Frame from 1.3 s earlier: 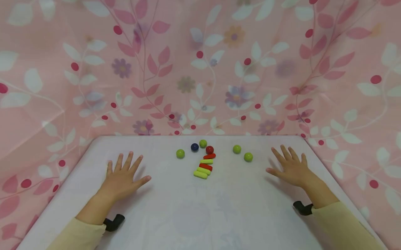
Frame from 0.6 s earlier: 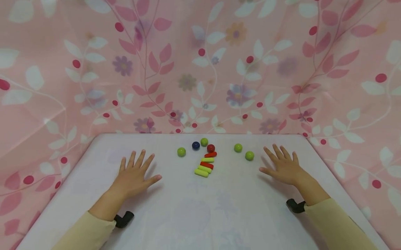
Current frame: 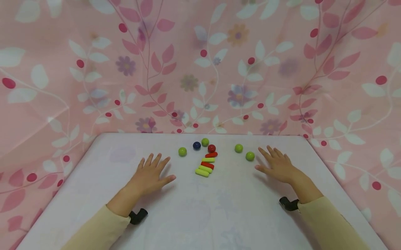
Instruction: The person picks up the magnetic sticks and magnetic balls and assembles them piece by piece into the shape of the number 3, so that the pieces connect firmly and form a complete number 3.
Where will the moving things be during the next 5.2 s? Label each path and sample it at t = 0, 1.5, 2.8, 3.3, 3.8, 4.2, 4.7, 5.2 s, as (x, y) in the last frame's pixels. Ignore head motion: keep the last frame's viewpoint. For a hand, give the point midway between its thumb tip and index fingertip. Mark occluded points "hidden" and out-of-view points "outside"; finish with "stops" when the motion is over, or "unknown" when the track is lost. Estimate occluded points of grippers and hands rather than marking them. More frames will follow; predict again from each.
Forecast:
yellow-green magnetic stick: (202, 173) (202, 173) (202, 173) (202, 173) (204, 174) (206, 174) (209, 174) (211, 177)
green magnetic ball: (250, 156) (250, 156) (250, 157) (247, 160) (240, 165) (233, 170) (227, 174) (223, 178)
left hand: (170, 168) (193, 172) (200, 175) (200, 175) (202, 176) (204, 176) (207, 177) (209, 179)
right hand: (257, 158) (249, 155) (248, 157) (245, 161) (239, 166) (232, 172) (225, 176) (221, 180)

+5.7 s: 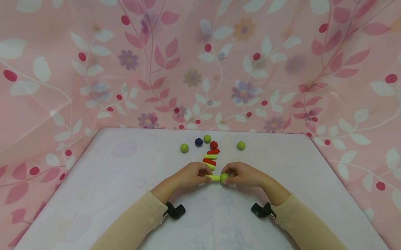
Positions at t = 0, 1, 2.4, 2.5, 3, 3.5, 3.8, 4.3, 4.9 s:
left hand: (211, 179) (209, 182) (202, 175) (201, 173) (189, 157) (185, 146) (186, 145) (186, 148) (186, 150)

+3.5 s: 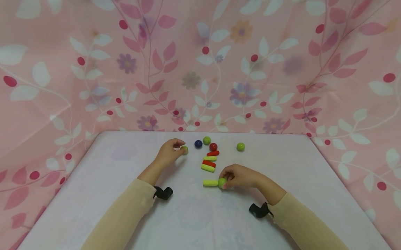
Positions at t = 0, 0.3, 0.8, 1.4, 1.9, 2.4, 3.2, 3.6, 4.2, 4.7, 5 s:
green magnetic ball: (184, 150) (184, 150) (184, 150) (183, 153) (187, 161) (190, 170) (195, 180) (196, 183) stops
left hand: (184, 148) (185, 147) (185, 150) (185, 152) (189, 161) (192, 170) (196, 181) (197, 183) stops

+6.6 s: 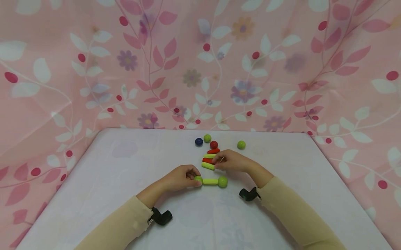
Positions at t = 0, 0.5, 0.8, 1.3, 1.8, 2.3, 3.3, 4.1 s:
yellow-green magnetic stick: (209, 166) (208, 166) (209, 166) (212, 165) (219, 165) (225, 168) stops
right hand: (212, 167) (210, 168) (210, 168) (213, 167) (222, 166) (223, 165) (220, 165) (220, 167)

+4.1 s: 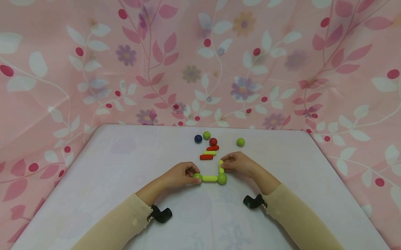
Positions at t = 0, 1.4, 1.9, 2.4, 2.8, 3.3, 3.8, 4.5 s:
green magnetic ball: (241, 142) (241, 142) (241, 142) (241, 142) (240, 142) (240, 143) (240, 145) (236, 150)
right hand: (219, 164) (239, 148) (242, 140) (243, 138) (241, 139) (238, 140) (238, 143) (234, 148)

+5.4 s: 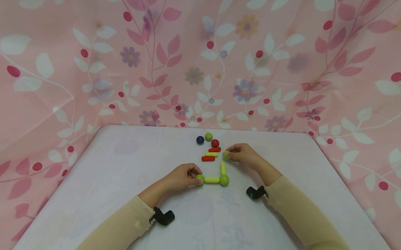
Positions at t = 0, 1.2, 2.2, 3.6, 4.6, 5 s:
left hand: (201, 180) (200, 180) (201, 180) (201, 180) (201, 180) (204, 169)
right hand: (225, 154) (220, 157) (220, 158) (225, 168) (223, 172) (223, 173)

